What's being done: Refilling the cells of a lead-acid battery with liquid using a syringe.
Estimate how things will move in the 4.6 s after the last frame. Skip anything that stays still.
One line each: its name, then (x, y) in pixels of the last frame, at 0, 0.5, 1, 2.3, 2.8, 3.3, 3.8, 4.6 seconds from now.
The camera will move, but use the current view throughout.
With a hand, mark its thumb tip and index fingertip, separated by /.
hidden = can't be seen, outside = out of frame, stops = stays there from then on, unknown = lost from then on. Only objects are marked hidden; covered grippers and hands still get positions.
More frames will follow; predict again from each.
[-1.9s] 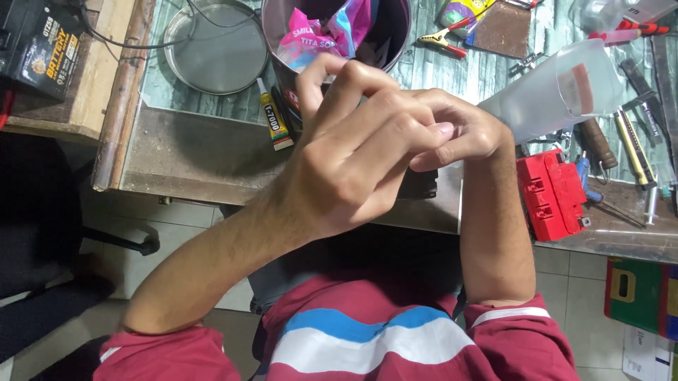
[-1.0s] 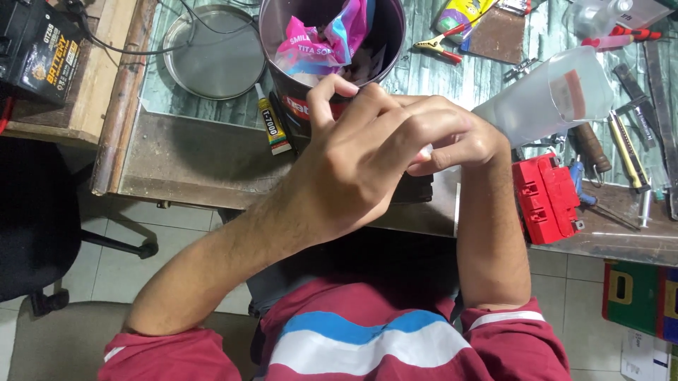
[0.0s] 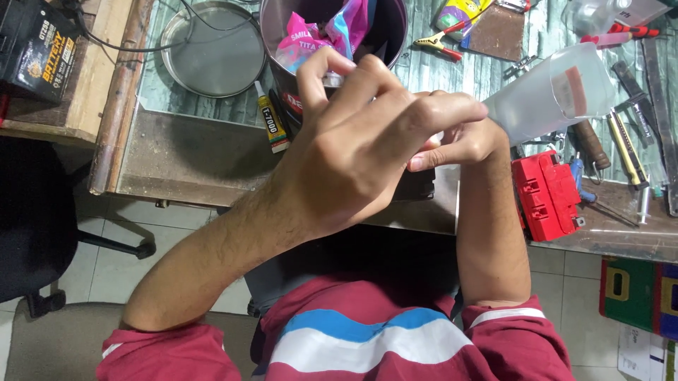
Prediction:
thin clear plastic syringe with needle: (433, 140) (434, 146) (435, 139) (434, 141) (420, 142) (521, 124) (475, 5) outside
left hand: (400, 108)/(456, 106) (409, 118)/(460, 115) (409, 132)/(453, 106) (418, 134)/(446, 95) (291, 74)/outside (360, 113)/(269, 25) (355, 113)/(270, 36) (352, 111)/(276, 35)
right hand: (411, 168)/(406, 152) (412, 167)/(413, 159) (416, 168)/(423, 158) (414, 168)/(401, 169) (405, 160)/(388, 163) (509, 125)/(516, 139) (619, 10)/(525, 43) outside

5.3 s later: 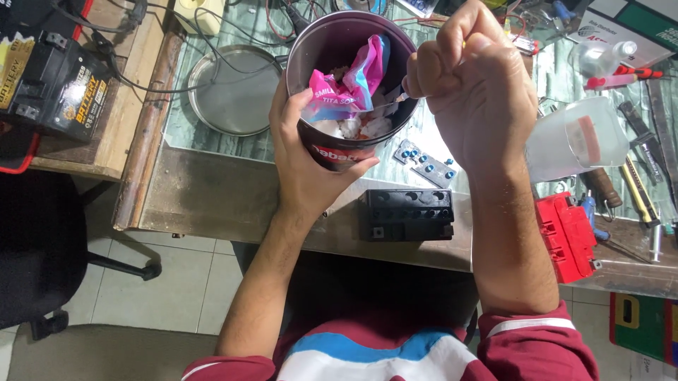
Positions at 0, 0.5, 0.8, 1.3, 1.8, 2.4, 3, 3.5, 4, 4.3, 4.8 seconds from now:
thin clear plastic syringe with needle: (440, 85) (433, 83) (426, 90) (430, 101) (463, 107) (464, 91) (455, 75) (448, 74) (455, 81) (453, 76) (451, 83)
left hand: (375, 158)/(309, 92) (375, 157)/(309, 92) (390, 138)/(357, 85) (413, 98)/(404, 97) (413, 107)/(408, 112) (374, 136)/(332, 99) (322, 161)/(295, 138) (320, 165)/(298, 144) (322, 164)/(299, 146) stops
right hand: (472, 47)/(456, 66) (448, 71)/(446, 73) (447, 65)/(423, 77) (441, 95)/(415, 116) (532, 99)/(476, 109) (538, 68)/(476, 107) (490, 51)/(472, 60) (487, 57)/(448, 62) (497, 70)/(483, 82) (512, 58)/(477, 70) (505, 62)/(475, 77)

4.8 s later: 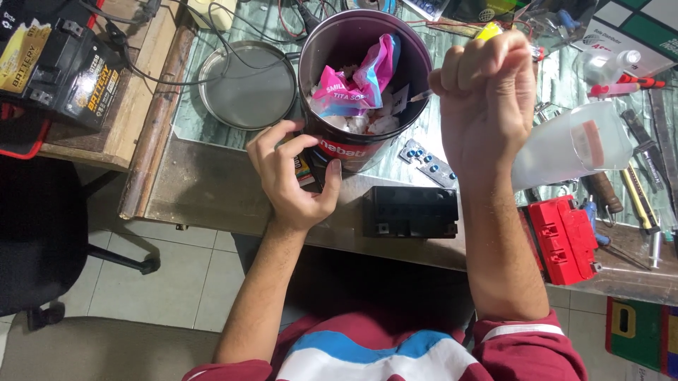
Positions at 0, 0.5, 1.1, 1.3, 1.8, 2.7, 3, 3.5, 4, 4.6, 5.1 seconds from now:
thin clear plastic syringe with needle: (464, 78) (465, 77) (468, 83) (470, 79) (479, 76) (480, 96) (486, 99) (483, 100) (481, 100) (485, 77) (477, 67)
left hand: (334, 159)/(313, 140) (336, 159)/(313, 140) (366, 160)/(312, 112) (362, 158)/(312, 112) (357, 157)/(311, 112) (395, 96)/(381, 98) (404, 95)/(392, 97) (410, 87)/(393, 103) (395, 80)/(385, 104) (375, 89)/(352, 93) (343, 197)/(328, 184)
right hand: (519, 59)/(488, 74) (504, 58)/(483, 71) (511, 71)/(501, 75) (517, 68)/(502, 70) (561, 59)/(517, 66) (556, 90)/(525, 104) (567, 94)/(533, 115) (564, 104)/(528, 119) (562, 101)/(528, 119) (561, 64)/(525, 70) (528, 51)/(501, 60)

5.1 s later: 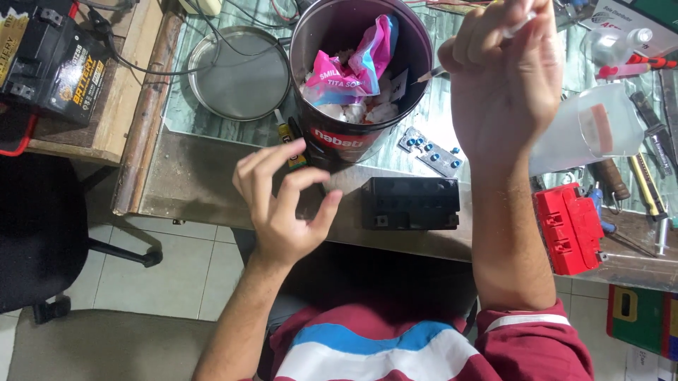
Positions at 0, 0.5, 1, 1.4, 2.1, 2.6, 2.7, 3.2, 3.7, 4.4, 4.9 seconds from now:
thin clear plastic syringe with needle: (479, 49) (478, 51) (469, 71) (517, 66) (506, 169) (466, 198) (463, 199) (447, 199) (433, 201) (440, 193) (450, 195)
left hand: (338, 191)/(323, 178) (344, 245)/(334, 234) (360, 269)/(356, 263) (345, 278)/(344, 263) (293, 237)/(264, 218) (286, 235)/(259, 221) (284, 235)/(257, 222) (321, 266)/(315, 265) (390, 235)/(418, 218) (429, 215)/(445, 203) (423, 224)/(448, 206)
right hand: (535, 29)/(506, 40) (527, 31)/(504, 37) (515, 58)/(508, 61) (611, 48)/(561, 51) (535, 163)/(528, 160) (483, 198)/(475, 198) (480, 198)/(471, 199) (463, 200)/(448, 198) (443, 201)/(428, 181) (444, 188)/(440, 181) (469, 195)/(460, 192)

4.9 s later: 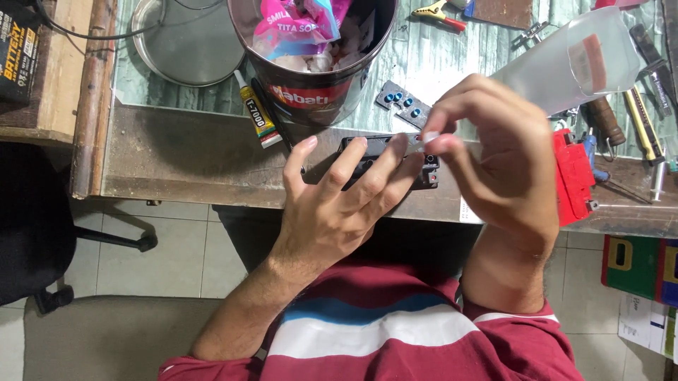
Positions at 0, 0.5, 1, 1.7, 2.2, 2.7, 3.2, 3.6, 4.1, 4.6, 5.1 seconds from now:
thin clear plastic syringe with needle: (417, 143) (411, 141) (412, 140) (430, 131) (418, 137) (434, 133) (435, 134) (418, 143) (423, 145) (429, 142) (432, 143)
left hand: (393, 180)/(418, 157) (393, 178)/(411, 158) (393, 181)/(412, 156) (394, 181)/(416, 154) (393, 183)/(414, 151) (379, 182)/(415, 153) (400, 179)/(416, 158) (391, 154)/(392, 141) (391, 154)/(396, 153) stops
right hand: (433, 139)/(428, 139) (418, 131)/(415, 130) (419, 135)/(418, 136) (448, 112)/(435, 126) (431, 125)/(420, 134) (455, 111)/(448, 125) (464, 106)/(448, 129) (444, 115)/(433, 130) (455, 124)/(440, 138) (462, 112)/(446, 128) (438, 120)/(440, 146)

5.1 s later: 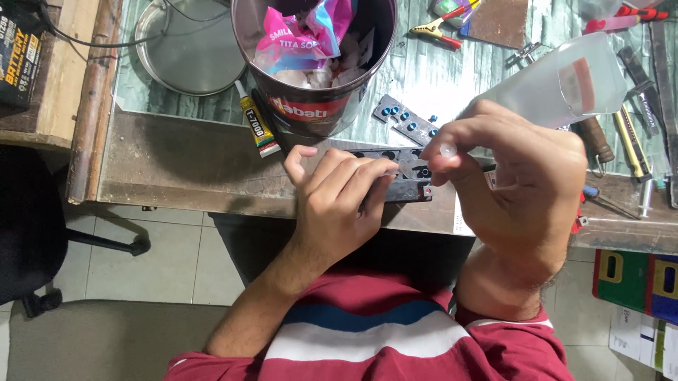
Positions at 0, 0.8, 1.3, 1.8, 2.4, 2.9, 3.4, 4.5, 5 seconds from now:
thin clear plastic syringe with needle: (426, 162) (417, 158) (414, 158) (438, 156) (535, 7) outside outside outside outside
left hand: (387, 170)/(392, 169) (384, 165)/(387, 164) (388, 169)/(381, 170) (373, 182)/(361, 146) (311, 129)/(276, 90) (315, 140)/(292, 110) (320, 141)/(298, 112) (319, 142)/(287, 107) (315, 141)/(283, 109)
right hand: (432, 143)/(433, 166) (415, 152)/(414, 163) (403, 163)/(388, 148) (437, 164)/(398, 160) (675, 56)/(571, 67) outside outside outside outside

